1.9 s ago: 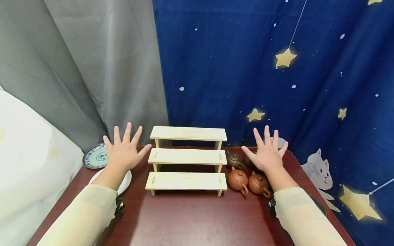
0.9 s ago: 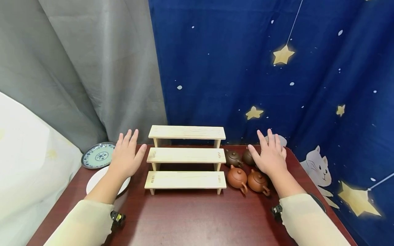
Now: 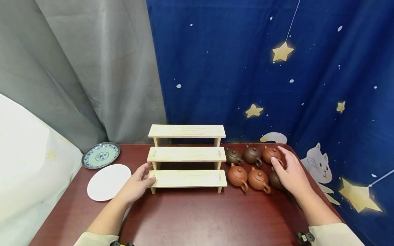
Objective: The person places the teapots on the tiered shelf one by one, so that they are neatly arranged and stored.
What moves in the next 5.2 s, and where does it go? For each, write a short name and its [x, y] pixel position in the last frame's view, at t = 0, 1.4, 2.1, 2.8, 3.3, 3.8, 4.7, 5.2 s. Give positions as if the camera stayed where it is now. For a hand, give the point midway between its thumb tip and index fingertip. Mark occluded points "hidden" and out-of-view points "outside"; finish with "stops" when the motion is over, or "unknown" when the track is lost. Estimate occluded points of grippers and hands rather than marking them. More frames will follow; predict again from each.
dark brown round teapot: [278, 180] [280, 179] [270, 161] [222, 139] [195, 124] [180, 123] [176, 125] [176, 125]
right hand: [273, 152] [277, 178] [267, 160] [217, 137] [191, 122] [176, 121] [181, 124] [212, 141]

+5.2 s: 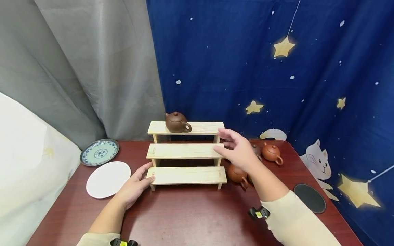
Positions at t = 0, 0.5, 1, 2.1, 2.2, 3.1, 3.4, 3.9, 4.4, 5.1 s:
reddish clay teapot: [257, 177] [257, 177] [257, 177] [258, 176] [258, 176] [246, 149] [231, 139] [213, 124] [204, 122] [204, 122]
right hand: [212, 138] [245, 155] [257, 165] [253, 175] [253, 175] [242, 148] [227, 136] [210, 122] [201, 119] [206, 119]

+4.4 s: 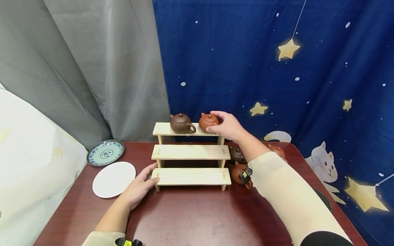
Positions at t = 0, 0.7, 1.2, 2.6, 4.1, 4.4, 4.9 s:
reddish clay teapot: [241, 174] [241, 174] [241, 174] [241, 174] [239, 163] [225, 160] [200, 151]
right hand: [205, 120] [210, 120] [224, 133] [239, 167] [235, 162] [221, 157] [196, 148]

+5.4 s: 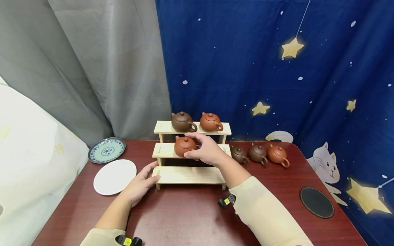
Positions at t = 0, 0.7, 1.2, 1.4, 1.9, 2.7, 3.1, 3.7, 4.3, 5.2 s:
reddish clay teapot: [277, 154] [277, 154] [277, 154] [277, 154] [277, 154] [277, 154] [277, 154] [277, 153] [277, 153] [255, 144]
right hand: [181, 145] [177, 143] [193, 147] [206, 149] [238, 152] [275, 150] [282, 146] [275, 149] [275, 150] [253, 140]

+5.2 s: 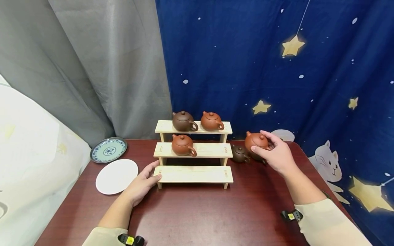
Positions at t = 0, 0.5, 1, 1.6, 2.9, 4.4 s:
reddish clay teapot: [256, 143] [227, 145] [214, 145] [210, 145] stops
right hand: [254, 139] [223, 142] [209, 142] [204, 142] [251, 148] [256, 149]

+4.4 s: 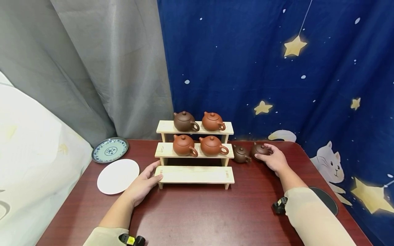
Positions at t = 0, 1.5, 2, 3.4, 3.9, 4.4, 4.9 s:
dark brown round teapot: [260, 152] [236, 154] [205, 168] [186, 171] stops
right hand: [257, 149] [233, 153] [201, 165] [185, 169] [211, 165] [240, 155] [242, 151]

